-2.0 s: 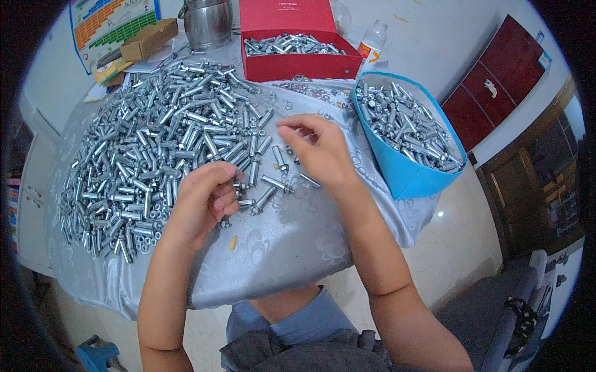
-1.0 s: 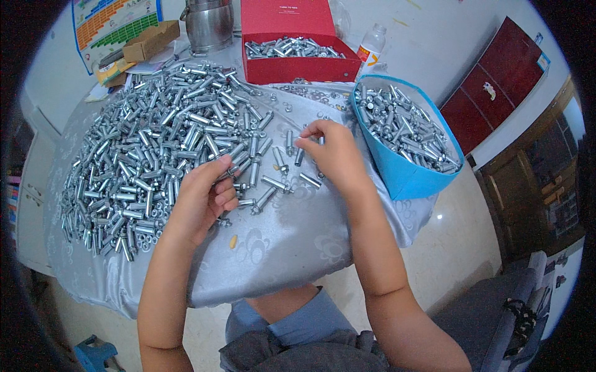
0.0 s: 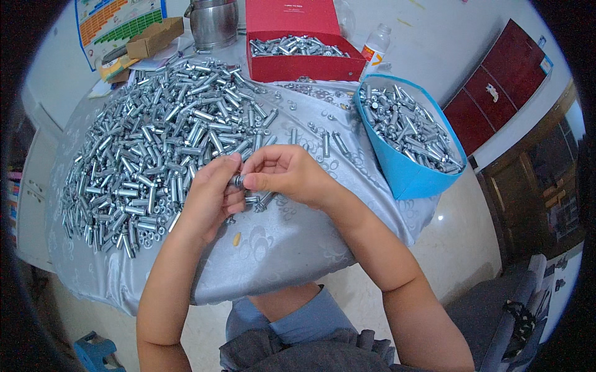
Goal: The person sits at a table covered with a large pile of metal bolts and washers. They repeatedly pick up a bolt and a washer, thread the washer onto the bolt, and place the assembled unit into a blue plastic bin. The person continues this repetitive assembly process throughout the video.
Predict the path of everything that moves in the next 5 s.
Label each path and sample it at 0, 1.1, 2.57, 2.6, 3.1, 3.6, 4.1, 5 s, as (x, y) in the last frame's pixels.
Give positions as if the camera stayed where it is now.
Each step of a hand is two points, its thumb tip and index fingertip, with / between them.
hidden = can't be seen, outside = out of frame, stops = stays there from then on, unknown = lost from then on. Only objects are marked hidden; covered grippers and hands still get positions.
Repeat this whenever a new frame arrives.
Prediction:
silver expansion bolt: (232, 180) (232, 173) (234, 177) (234, 177) (235, 178) (236, 179) (245, 171) hidden
small metal nut: (241, 180) (242, 172) (244, 177) (244, 177) (244, 177) (247, 181) (266, 168) hidden
left hand: (234, 155)/(239, 168) (230, 149)/(234, 164) (234, 152)/(238, 168) (234, 152)/(238, 168) (233, 151)/(239, 168) (240, 156)/(243, 172) (250, 161)/(256, 170) (154, 135)/(221, 137)
right hand: (247, 183)/(243, 173) (251, 184)/(247, 165) (252, 191)/(251, 163) (251, 190)/(250, 163) (252, 191)/(254, 169) (249, 192)/(255, 179) (274, 136)/(275, 158) (344, 102)/(334, 126)

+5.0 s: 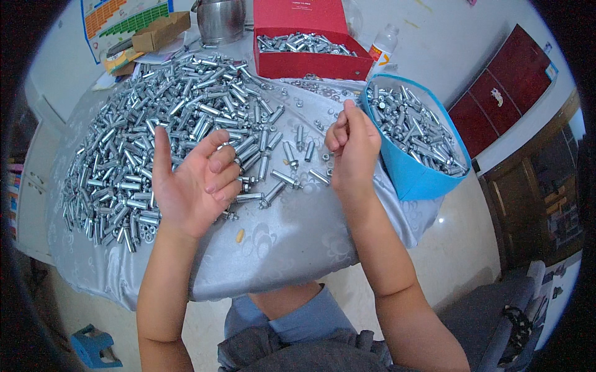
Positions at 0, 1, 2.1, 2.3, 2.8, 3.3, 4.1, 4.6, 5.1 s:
large pile of metal bolts: (163, 138) (163, 138) (163, 138) (163, 138) (163, 139) (170, 143) (167, 146) (164, 148) (159, 151)
right hand: (352, 101)/(341, 124) (399, 102)/(389, 103) (303, 160)/(309, 153) (297, 150)/(304, 145) (301, 143)/(308, 136) (299, 145)/(307, 139) (304, 139)/(310, 132) stops

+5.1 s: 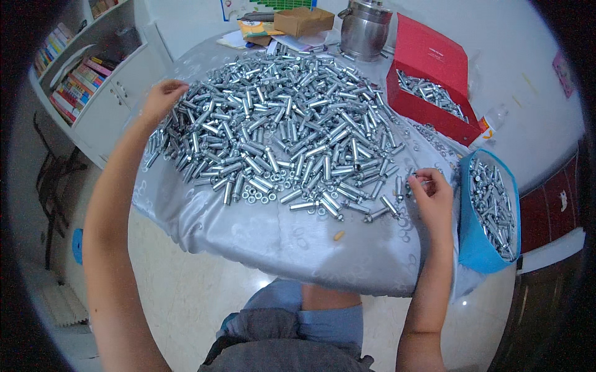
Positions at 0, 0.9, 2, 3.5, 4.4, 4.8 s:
silver bolt shaft: hidden hidden hidden hidden (243, 80) (365, 128)
left hand: (186, 89)/(187, 88) (241, 80)/(229, 73) (297, 89)/(266, 79) (299, 162)/(292, 135) (245, 83)/(243, 78) (361, 105)/(365, 112)
right hand: (412, 181)/(417, 176) (402, 189)/(408, 182) (406, 183)/(413, 175) (402, 186)/(408, 176) (403, 186)/(409, 176) (411, 179)/(405, 170)

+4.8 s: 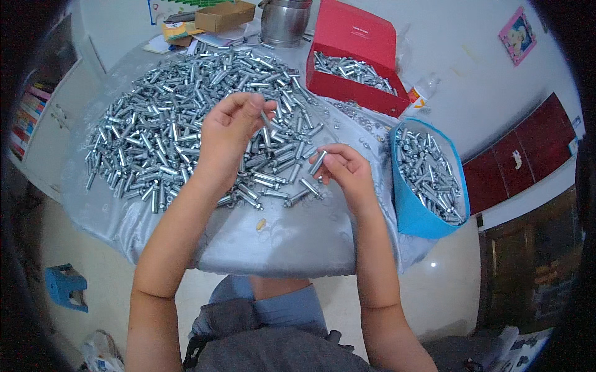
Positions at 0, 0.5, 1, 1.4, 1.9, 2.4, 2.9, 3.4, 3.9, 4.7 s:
silver bolt shaft: (264, 117) (287, 162) (297, 165) (293, 156) (291, 158) (289, 159) (275, 141) (265, 124) (274, 139) (274, 140)
metal bolt sleeve: (318, 163) (276, 164) (281, 162) (285, 160) hidden hidden hidden hidden hidden hidden
left hand: (255, 95)/(263, 101) (306, 159)/(302, 160) (315, 170)/(301, 164) (308, 155)/(309, 162) (292, 151)/(292, 163) (291, 148)/(289, 159) (271, 127)/(274, 137) (263, 114)/(266, 124) (272, 125)/(274, 136) (275, 128)/(276, 137)
right hand: (325, 158)/(318, 150) (312, 166)/(312, 155) (302, 182)/(303, 161) (302, 179)/(304, 146) (360, 149)/(361, 143) (348, 150)/(352, 144) (305, 171)/(306, 165) (350, 124)/(352, 114) (333, 110)/(328, 105) (332, 141)/(334, 138)

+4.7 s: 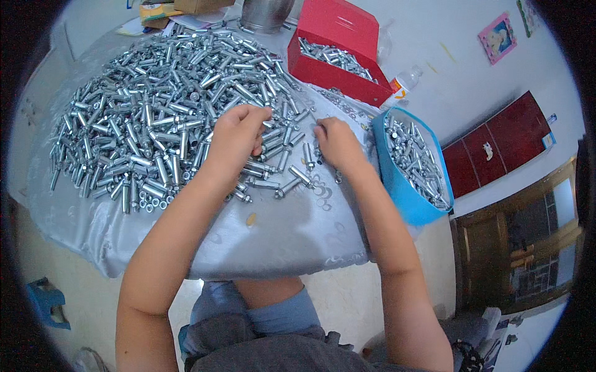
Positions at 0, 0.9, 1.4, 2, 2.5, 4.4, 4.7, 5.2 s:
silver bolt shaft: (266, 123) (256, 122) (178, 121) (86, 131) hidden (142, 134) (142, 137) hidden
large pile of metal bolts: (171, 113) (171, 113) (171, 113) (187, 113) (176, 115) (197, 103) (194, 98) (193, 96)
left hand: (268, 109)/(269, 120) (257, 107)/(258, 118) (250, 98)/(251, 109) (76, 120)/(89, 113) (114, 112)/(124, 115) (153, 124)/(153, 128) (152, 125)/(152, 130) (149, 112)/(152, 117)
right hand: (319, 129)/(319, 125) (355, 146)/(356, 135) (321, 112)/(319, 101) (176, 213)/(164, 158) (177, 82)/(182, 57) (235, 147)/(235, 139) (222, 157)/(215, 143) (285, 140)/(277, 117)

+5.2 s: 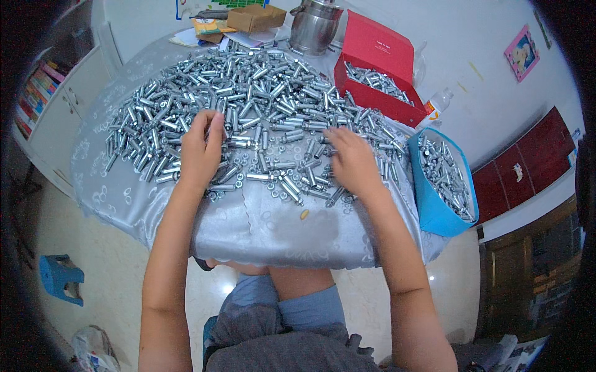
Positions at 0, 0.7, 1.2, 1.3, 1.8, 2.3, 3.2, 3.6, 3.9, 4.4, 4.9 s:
silver bolt shaft: hidden hidden hidden hidden hidden hidden hidden hidden (266, 134) (273, 142) (289, 145)
large pile of metal bolts: (251, 108) (247, 114) (245, 117) (245, 116) (246, 119) (245, 115) (247, 113) (255, 112) stops
left hand: (222, 116)/(222, 121) (260, 105)/(259, 110) (258, 103)/(258, 108) (259, 102)/(258, 107) (260, 102)/(258, 107) (260, 102)/(259, 107) (255, 100)/(255, 106) (266, 107)/(265, 113) (281, 125)/(279, 131) (289, 137)/(284, 143) (290, 142)/(283, 149)
right hand: (335, 152)/(329, 133) (356, 175)/(349, 154) (284, 205)/(288, 162) (289, 205)/(292, 165) (292, 194)/(284, 171) (319, 168)/(314, 151) (312, 141)/(310, 127) (302, 164)/(305, 155) (302, 163)/(304, 157) (301, 167)/(302, 159) (297, 157)/(298, 151)

